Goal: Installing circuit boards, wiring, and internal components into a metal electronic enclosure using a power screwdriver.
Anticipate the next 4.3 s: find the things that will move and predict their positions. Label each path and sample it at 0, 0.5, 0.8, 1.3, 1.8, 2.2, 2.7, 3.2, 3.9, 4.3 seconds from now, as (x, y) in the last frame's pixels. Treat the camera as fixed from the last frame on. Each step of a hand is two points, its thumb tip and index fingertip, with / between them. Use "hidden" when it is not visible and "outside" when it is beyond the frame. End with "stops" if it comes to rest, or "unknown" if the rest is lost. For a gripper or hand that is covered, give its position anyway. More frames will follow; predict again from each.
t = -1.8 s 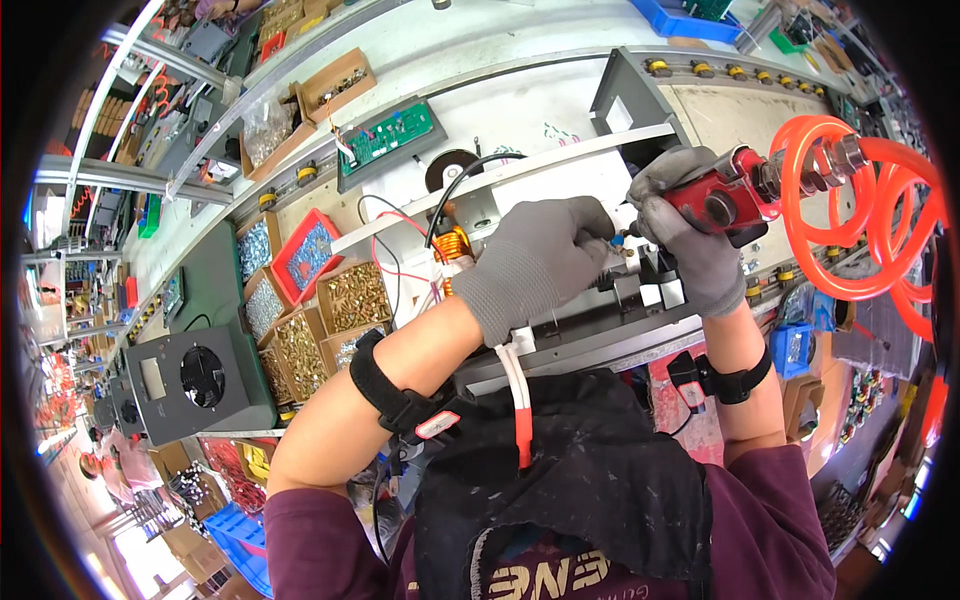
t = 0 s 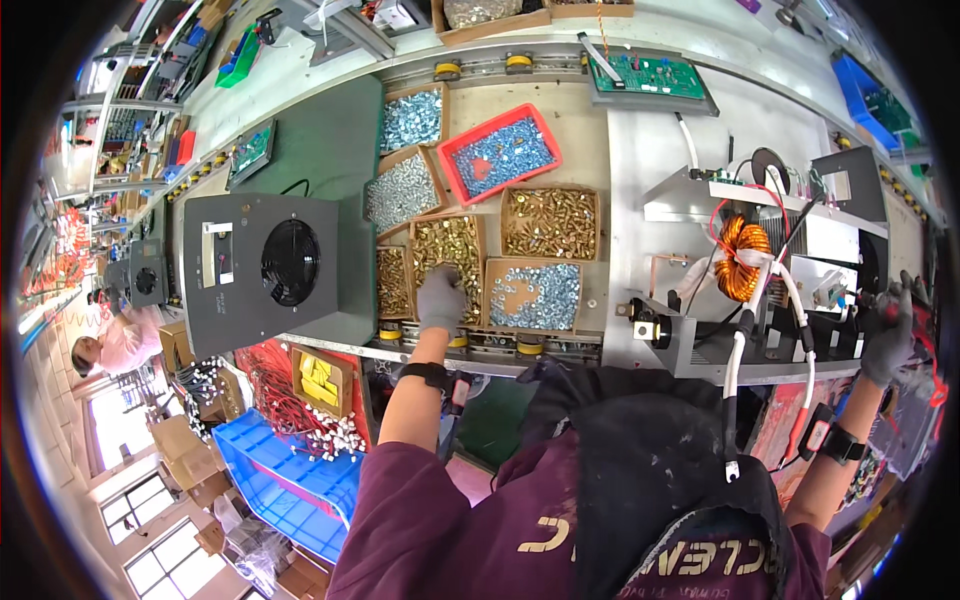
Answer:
red pneumatic screwdriver: (888, 307) (925, 333) hidden hidden hidden hidden hidden (929, 349) (913, 346) (912, 353)
white cable with red sleeve: (810, 382) (810, 382) (810, 382) (810, 382) (810, 382) (806, 390) (770, 145) (851, 242) (830, 261) (831, 263)
brass screw: hidden hidden hidden (868, 301) (860, 292) (920, 307) (917, 298) (896, 294) (883, 281) (878, 282)
left hand: (460, 290)/(450, 276) (410, 274)/(420, 260) (760, 204)/(743, 167) (886, 284)/(856, 292) (881, 269)/(846, 296) (792, 336)/(804, 325) (743, 125)/(746, 135) (826, 236)/(830, 225) (808, 251)/(803, 246) (814, 253)/(805, 252)
right hand: (892, 301)/(902, 278) (933, 322)/(936, 290) unknown

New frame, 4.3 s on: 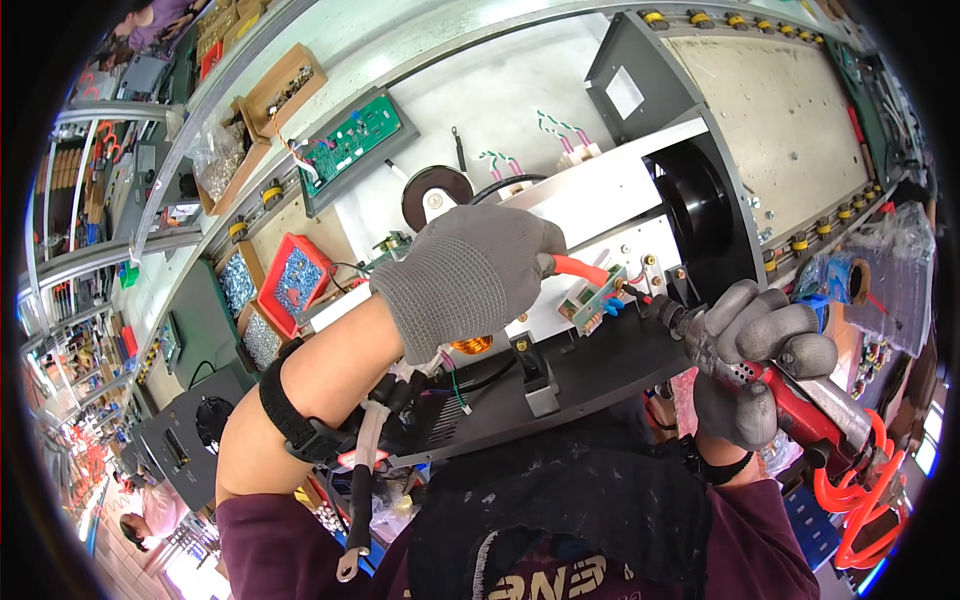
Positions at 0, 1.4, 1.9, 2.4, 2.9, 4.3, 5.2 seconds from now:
red pneumatic screwdriver: (762, 382) (749, 345) (760, 240) (822, 346) (743, 375) (722, 385) (722, 385)
orange coiled air hose: (861, 502) (887, 488) hidden (933, 321) (824, 343) (815, 376) (815, 376)
white cable with red sleeve: (561, 264) (601, 264) (600, 265) (586, 250) (580, 244) (600, 244) (601, 241)
small green circuit board: (595, 300) (595, 300) (595, 300) (595, 300) (595, 300) (595, 300) (615, 264)
brass screw: (619, 283) (590, 288) hidden hidden hidden hidden hidden
left hand: (529, 265)/(537, 257) (584, 287)/(541, 266) (570, 236)/(554, 235) (570, 248)/(552, 231) (564, 248)/(547, 228) (572, 239)/(542, 225) (574, 239)/(541, 224)
right hand: (750, 403)/(775, 372) (691, 347)/(741, 271) (705, 236)/(704, 146) (837, 325)/(830, 306) (735, 387)/(753, 385) (647, 310)/(651, 309) (646, 288)/(654, 276)

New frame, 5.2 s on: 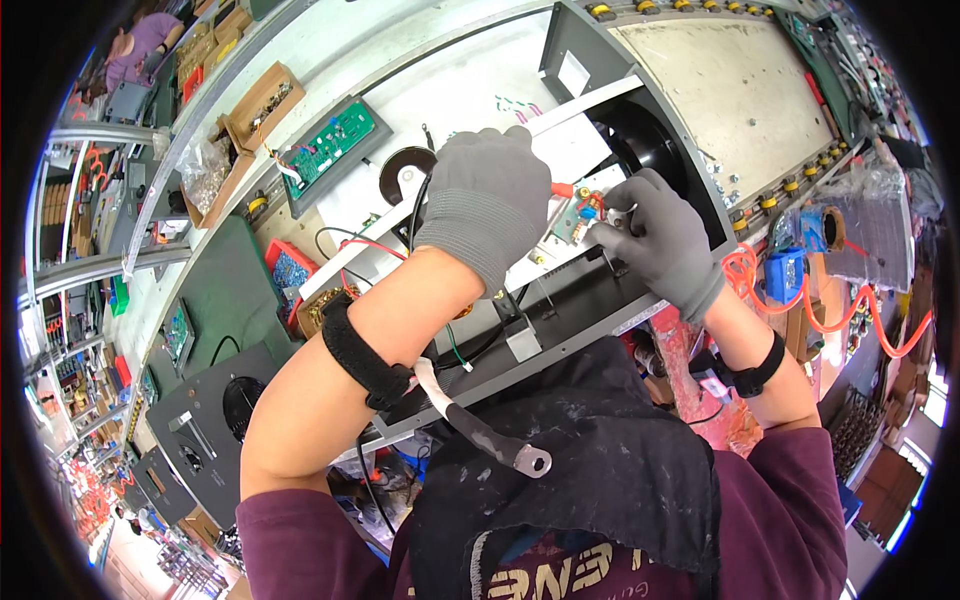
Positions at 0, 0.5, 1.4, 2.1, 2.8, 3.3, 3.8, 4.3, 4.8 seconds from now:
red pneumatic screwdriver: (710, 342) (710, 342) (710, 342) (793, 375) (754, 453) (793, 448) (794, 449) (879, 418) (843, 564)
orange coiled air hose: (795, 292) (795, 292) (795, 292) (875, 261) (815, 373) (817, 352) (863, 336) hidden hidden
white cable with red sleeve: (558, 189) (560, 189) (520, 175) stops
small green circuit board: (578, 214) (574, 216) (557, 204) stops
left hand: (536, 194)/(505, 185) (525, 190)/(509, 191) (496, 154)/(497, 124) (757, 394)/(743, 220) (839, 442)/(846, 259) (924, 261)/(835, 204) unknown
right hand: (608, 230)/(614, 219) (609, 216)/(610, 210) (723, 336)/(734, 332) (766, 436)/(755, 384) (749, 516)/(699, 464) (836, 442)/(747, 385) (837, 428)/(745, 313) (830, 481)/(843, 331) unknown

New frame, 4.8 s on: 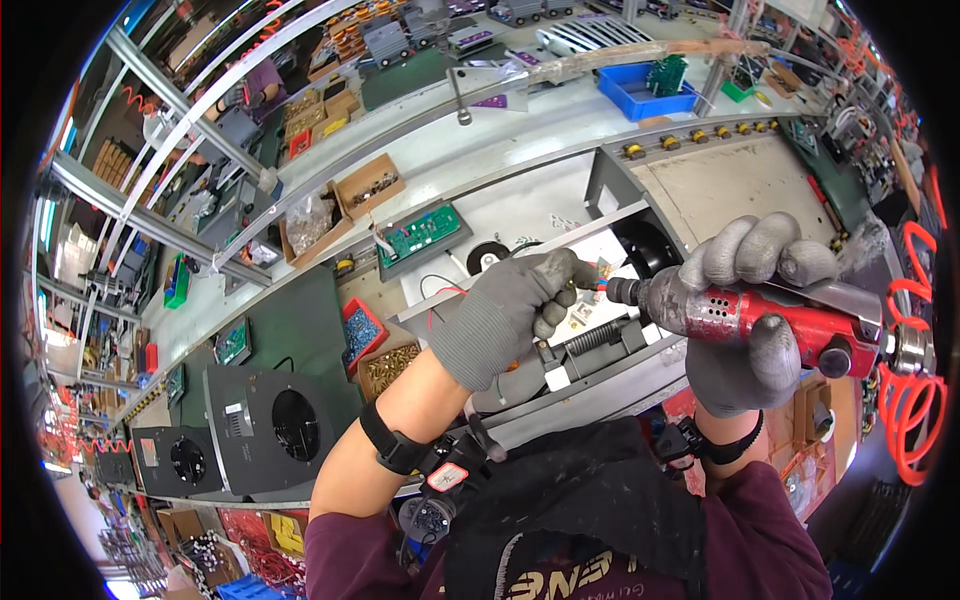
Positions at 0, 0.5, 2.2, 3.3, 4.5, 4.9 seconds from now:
red pneumatic screwdriver: (750, 315) (696, 260) (707, 238) (672, 245) (686, 254) (682, 253)
orange coiled air hose: (912, 397) (903, 319) (828, 229) (829, 284) (821, 264) (821, 260)
white cable with black sleeve: (483, 438) (483, 438) (563, 270) (567, 275) hidden hidden
brass screw: (590, 285) hidden (612, 251) (590, 258) (596, 279) (593, 277)
left hand: (567, 253)/(587, 281) (561, 236)/(574, 284) (553, 275)/(553, 274) (546, 285)/(554, 279) (564, 281)/(560, 279) (568, 281)/(565, 278)
right hand: (766, 358)/(794, 266) (754, 294)/(761, 201) (759, 248)/(748, 207) (681, 260)/(692, 227) (712, 245)/(707, 223) (706, 244)/(702, 224)

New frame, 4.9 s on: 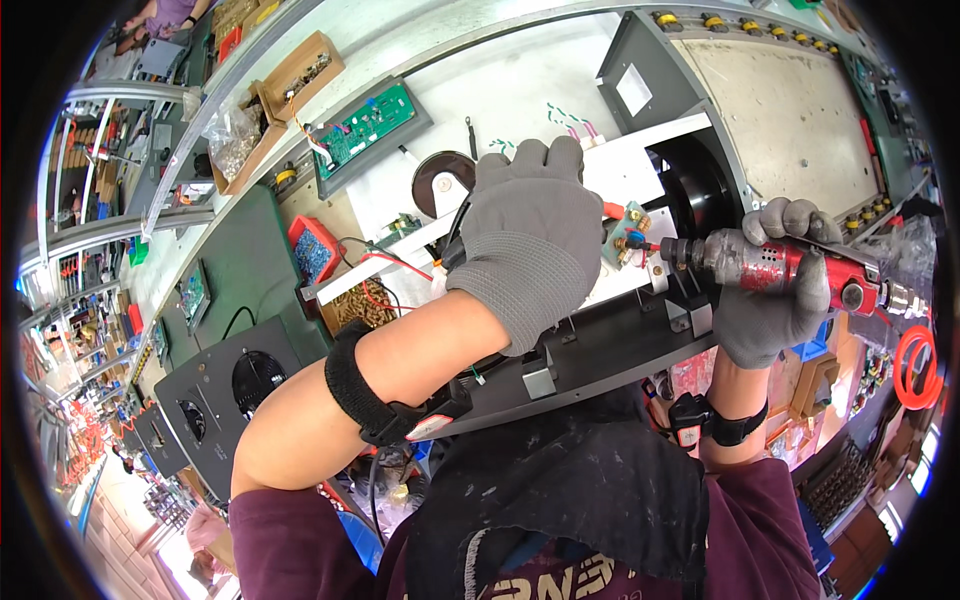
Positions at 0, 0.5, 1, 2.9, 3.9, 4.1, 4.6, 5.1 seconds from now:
red pneumatic screwdriver: (777, 267) (774, 336) (742, 366) (621, 422) (572, 427) (521, 440) (467, 480) (574, 454)
white cable with black sleeve: hidden hidden hidden (442, 321) (438, 321) (425, 325) (426, 316) (417, 323)
brass screw: (621, 243) (613, 271) hidden hidden hidden hidden hidden (495, 339)
left hand: (578, 229)/(573, 219) (566, 255)/(573, 253) (554, 276)/(546, 258) (393, 361)/(360, 281) (388, 342)/(387, 304) (403, 348)/(379, 311) (391, 328)/(386, 312) (386, 279)/(358, 307)
right hand: (814, 266)/(811, 217) (808, 372)/(828, 303) (738, 427)/(774, 314) (639, 465)/(651, 339) (578, 478)/(601, 329) (526, 498)/(538, 350) (470, 472)/(427, 437) (567, 496)/(610, 357)

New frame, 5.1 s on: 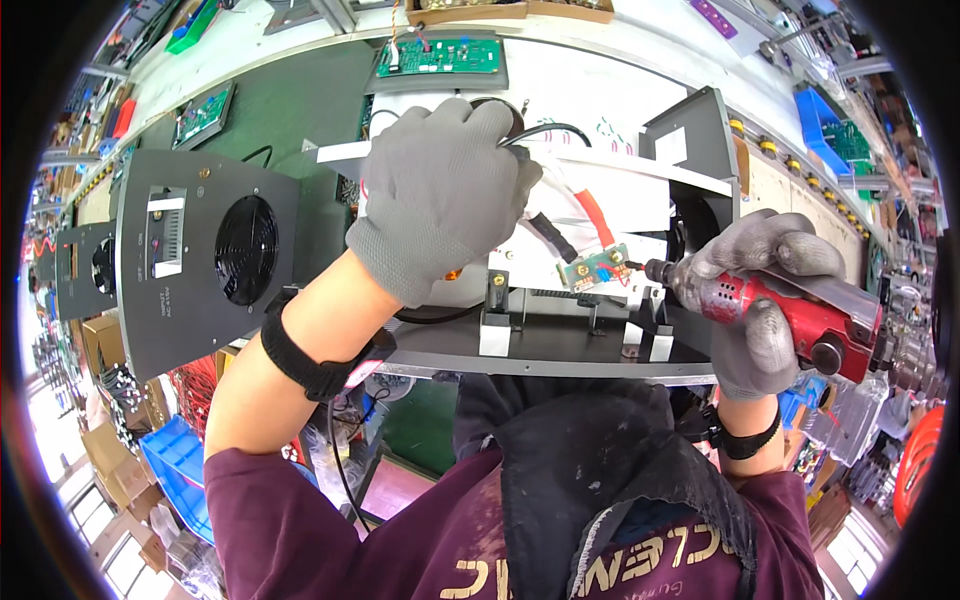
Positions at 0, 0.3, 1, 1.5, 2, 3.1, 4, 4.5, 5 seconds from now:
red pneumatic screwdriver: (758, 303) (757, 295) (753, 275) (726, 243) (731, 301) (757, 294) (772, 285) (781, 287) (774, 285)
orange coiled air hose: hidden (915, 451) hidden hidden hidden (868, 420) (892, 411) (901, 407) (907, 383)
white cable with red sleeve: (581, 195) (581, 195) (581, 195) (589, 207) (585, 202) (673, 227) (673, 203) stops
white cable with black sleeve: (535, 219) (539, 215) (539, 215) (561, 237) (558, 237) hidden (641, 215) stops
thick black cable: (540, 129) (540, 129) (540, 129) (540, 129) (540, 129) (540, 129) (540, 129) (634, 165) (652, 81)
left hand: (531, 169)/(482, 179) (517, 145)/(491, 146) (555, 174)/(583, 126) (560, 233)/(597, 190) (542, 235)/(582, 186) (638, 220)/(639, 204) (601, 158)/(607, 139) (597, 201)/(575, 181) (586, 79)/(572, 36)
right hand: (760, 326)/(789, 247) (738, 318)/(781, 244) (726, 270)/(746, 200) (673, 240)/(695, 181) (692, 295)/(720, 257) (762, 305)/(790, 259) (735, 263)/(763, 246) (745, 264)/(765, 248) (741, 267)/(760, 234)

